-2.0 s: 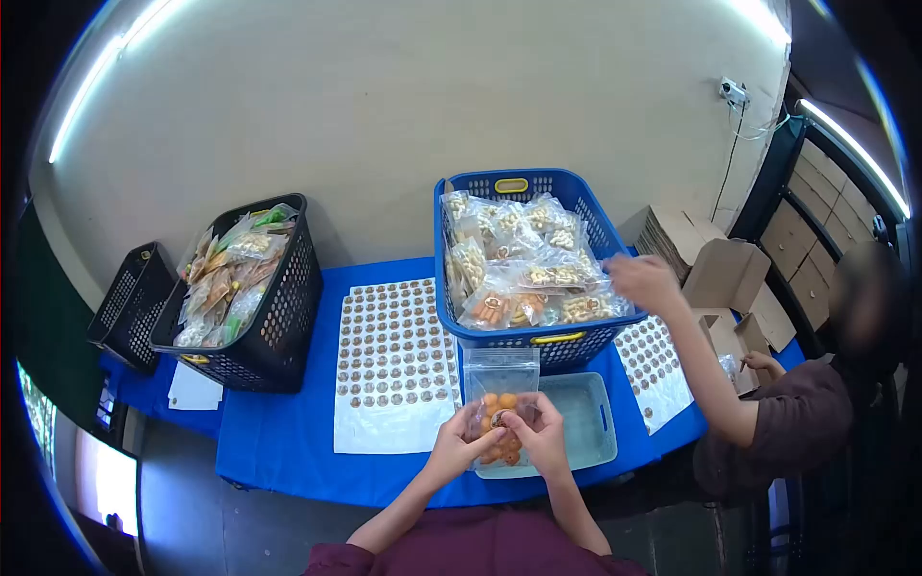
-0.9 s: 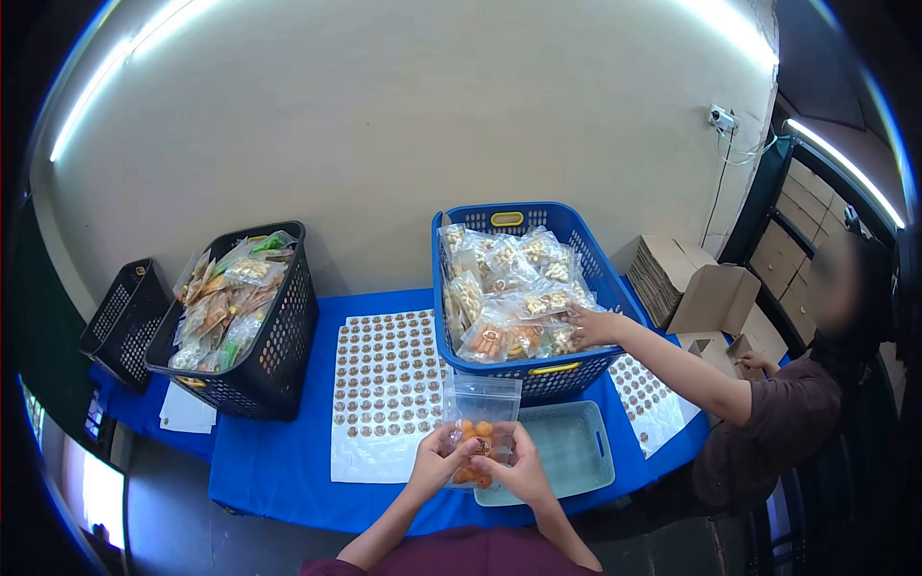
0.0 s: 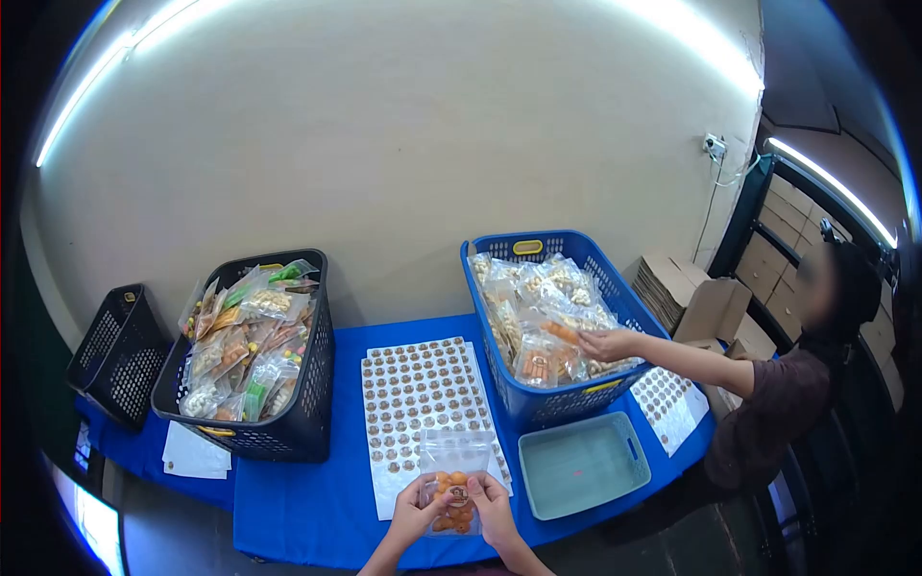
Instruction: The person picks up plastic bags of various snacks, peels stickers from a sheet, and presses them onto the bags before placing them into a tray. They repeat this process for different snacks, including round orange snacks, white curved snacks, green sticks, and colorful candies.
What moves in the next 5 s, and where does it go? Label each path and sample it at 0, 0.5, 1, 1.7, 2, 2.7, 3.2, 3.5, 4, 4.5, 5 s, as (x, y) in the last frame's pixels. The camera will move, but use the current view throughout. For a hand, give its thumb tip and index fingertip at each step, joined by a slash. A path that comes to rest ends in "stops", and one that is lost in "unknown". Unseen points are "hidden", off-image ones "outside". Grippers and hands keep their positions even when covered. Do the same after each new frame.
clear bag of round orange snacks: (454, 484) (420, 505) (418, 527) (389, 495) (440, 526) (503, 479) (525, 468) (456, 446) (570, 430) (662, 316) (573, 353)
left hand: (449, 495)/(444, 478) (394, 496)/(405, 487) (411, 519)/(414, 520) (372, 461)/(380, 477) (444, 477)/(461, 488) (529, 451)/(526, 459) (556, 431)/(549, 441) (469, 408)/(485, 418) (525, 427)/(538, 421) (476, 467)/(477, 462) (472, 472)/(473, 467)
right hand: (468, 483)/(462, 480) (422, 532)/(424, 516) (419, 531)/(428, 532) (442, 535)/(449, 521) (467, 529)/(467, 520) (552, 484)/(557, 484) (592, 472)/(595, 470) (595, 473)/(587, 472) (626, 442)/(609, 442) (680, 349)/(664, 355) (638, 433)/(632, 429)

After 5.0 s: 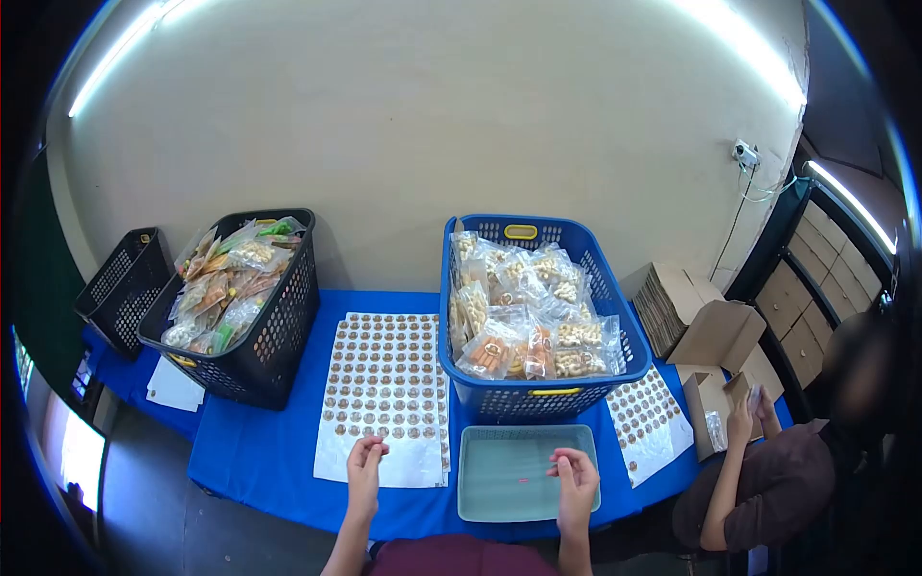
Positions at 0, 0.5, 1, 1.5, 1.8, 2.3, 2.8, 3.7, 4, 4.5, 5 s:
clear bag of round orange snacks: hidden hidden hidden hidden (214, 292) (193, 334) (209, 433) (272, 428) (198, 398) (180, 417) (206, 427)
left hand: (377, 446)/(381, 441) (385, 480)/(390, 478) (213, 365)/(212, 357) (227, 319)/(221, 283) (221, 304)/(214, 293) (174, 337)/(182, 325) (172, 410)/(186, 408) (268, 444)/(279, 433) (196, 406)/(200, 393) (180, 424)/(183, 415) (206, 434)/(209, 423)
right hand: (564, 456)/(558, 449) (454, 474)/(449, 471) (409, 484)/(405, 483) (376, 512)/(376, 508) (352, 499)/(353, 494) (407, 449)/(411, 435) (350, 465)/(353, 461) (322, 478)/(329, 464) (391, 455)/(404, 436) (366, 447)/(368, 434) (338, 439)/(344, 428)

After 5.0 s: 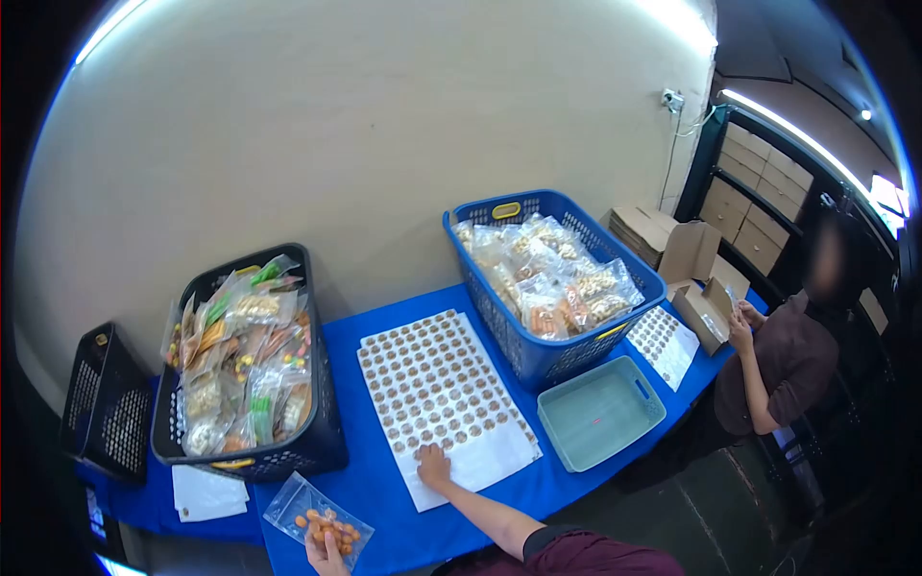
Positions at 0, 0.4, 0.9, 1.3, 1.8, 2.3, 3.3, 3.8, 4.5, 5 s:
clear bag of round orange snacks: (318, 524) (362, 489) (386, 483) (398, 481) (507, 434) (643, 362) (663, 366) (679, 377) (667, 380) (643, 366)
round brown sticker: hidden hidden hidden (422, 462) (566, 445) (684, 362) (667, 374) (681, 386) (668, 388) (642, 376)
left hand: (326, 532)/(317, 518) (369, 501)/(365, 487) (393, 496)/(392, 486) (406, 493)/(401, 480) (523, 446)/(515, 436) (648, 374)/(640, 363) (670, 378)/(657, 365) (681, 390)/(672, 375) (665, 390)/(656, 384) (645, 384)/(631, 372)
right hand: (421, 465)/(421, 451) (420, 465)/(422, 449) (421, 465)/(422, 450) (424, 474)/(418, 461) (573, 446)/(570, 443) (689, 359)/(686, 354) (687, 362)/(696, 351) (689, 381)/(685, 378) (674, 372)/(665, 373) (647, 359)/(643, 352)

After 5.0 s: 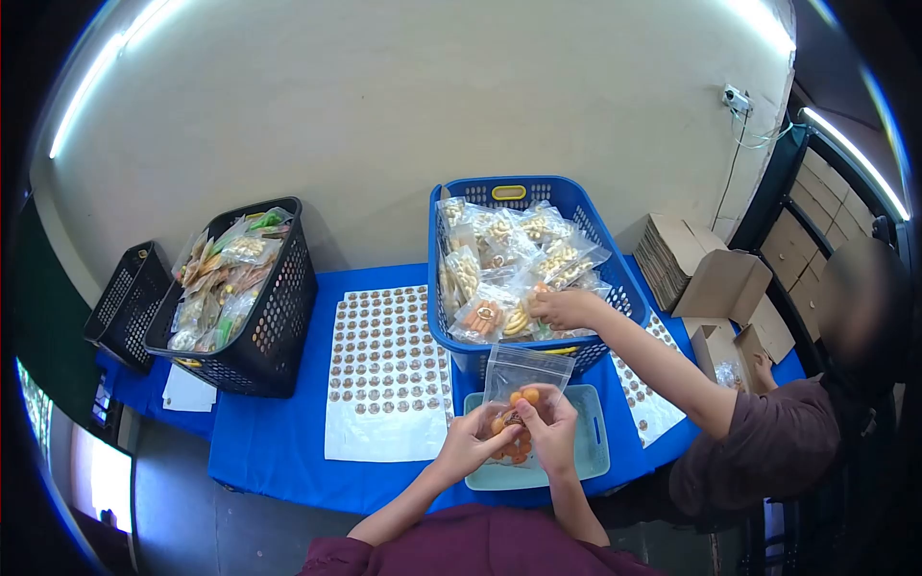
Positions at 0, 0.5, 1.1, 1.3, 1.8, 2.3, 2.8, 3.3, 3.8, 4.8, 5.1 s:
clear bag of round orange snacks: (520, 408) (504, 368) (496, 390) (499, 398) (495, 422) (526, 434) (531, 448) (508, 454) (477, 424) (494, 434) (462, 421)
round brown sticker: (513, 419) (504, 377) (493, 403) (495, 412) (493, 435) (523, 447) (538, 465) hidden hidden hidden hidden
left hand: (515, 431)/(511, 408) (490, 375)/(496, 364) (488, 412)/(490, 388) (486, 420)/(489, 397) (482, 432)/(491, 421) (508, 432)/(504, 418) (520, 417)/(530, 425) (535, 443)/(534, 441) (467, 396)/(467, 404) (503, 429)/(496, 436) (437, 395)/(444, 404)
right hand: (520, 401)/(523, 391) (518, 369)/(519, 365) (503, 392)/(505, 386) (502, 404)/(507, 389) (498, 445)/(514, 408) (519, 451)/(534, 431) (547, 461)/(552, 444) (544, 452)/(550, 450) (510, 463)/(522, 469) (512, 459)/(522, 460) (496, 473)/(503, 469)

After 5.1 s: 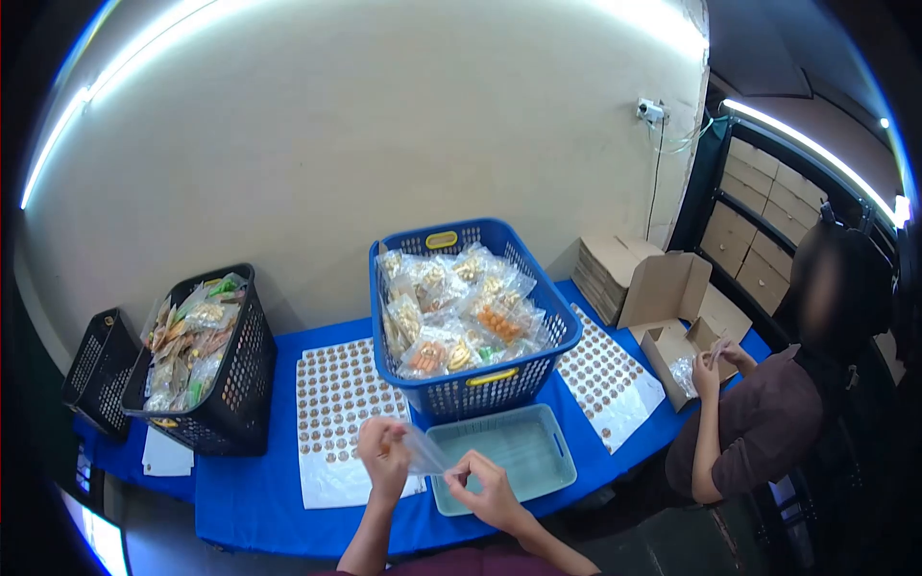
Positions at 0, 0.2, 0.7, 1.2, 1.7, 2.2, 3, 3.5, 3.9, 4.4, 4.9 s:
clear bag of round orange snacks: (421, 451) (354, 433) (461, 460) (504, 451) (623, 367) (503, 355) stops
clear bag of white curved snacks: hidden hidden hidden hidden hidden hidden hidden (164, 375) (161, 369) (156, 344) (277, 459)
round brown sticker: hidden hidden (469, 458) (506, 455) (604, 374) hidden hidden hidden hidden hidden hidden
left hand: (384, 421)/(393, 430) (309, 396)/(327, 404) (427, 420)/(463, 416) (489, 466)/(495, 453) (367, 478)/(371, 469) (306, 483)/(309, 474) (187, 432)/(186, 422) (176, 381)/(172, 374) (167, 372)/(162, 369) (147, 361)/(143, 358) (250, 469)/(249, 463)
right hand: (448, 483)/(454, 479) (462, 492)/(464, 491) (502, 480)/(493, 481) (519, 484)/(513, 484) (565, 392)/(566, 379) (479, 415)/(478, 405) (343, 482)/(340, 481) (353, 511)/(350, 508) (337, 508)/(336, 505) (339, 517)/(337, 515) (279, 501)/(280, 496)

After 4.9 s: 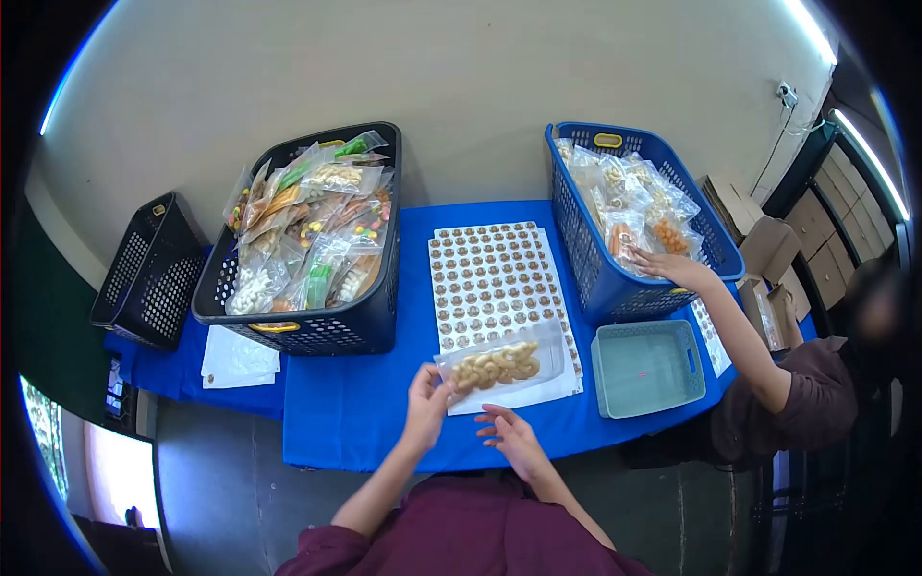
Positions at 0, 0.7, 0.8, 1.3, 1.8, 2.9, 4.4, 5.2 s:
clear bag of white curved snacks: (498, 366) (368, 379) (334, 392) (273, 438) (274, 429) (471, 390) (689, 343) (702, 348)
round brown sticker: hidden hidden hidden (483, 352) (484, 353) (543, 406) (685, 351) (699, 361)
left hand: (453, 383)/(450, 375) (379, 390)/(377, 378) (342, 401)/(340, 389) (278, 442)/(276, 431) (280, 433)/(276, 423) (467, 393)/(476, 392) (687, 353)/(680, 345) (703, 366)/(695, 358)
right hand: (495, 420)/(484, 412) (455, 382)/(452, 378) (470, 371)/(475, 358) (481, 372)/(486, 348) (481, 372)/(485, 351) (552, 403)/(550, 398) (698, 355)/(697, 340) (707, 360)/(704, 354)

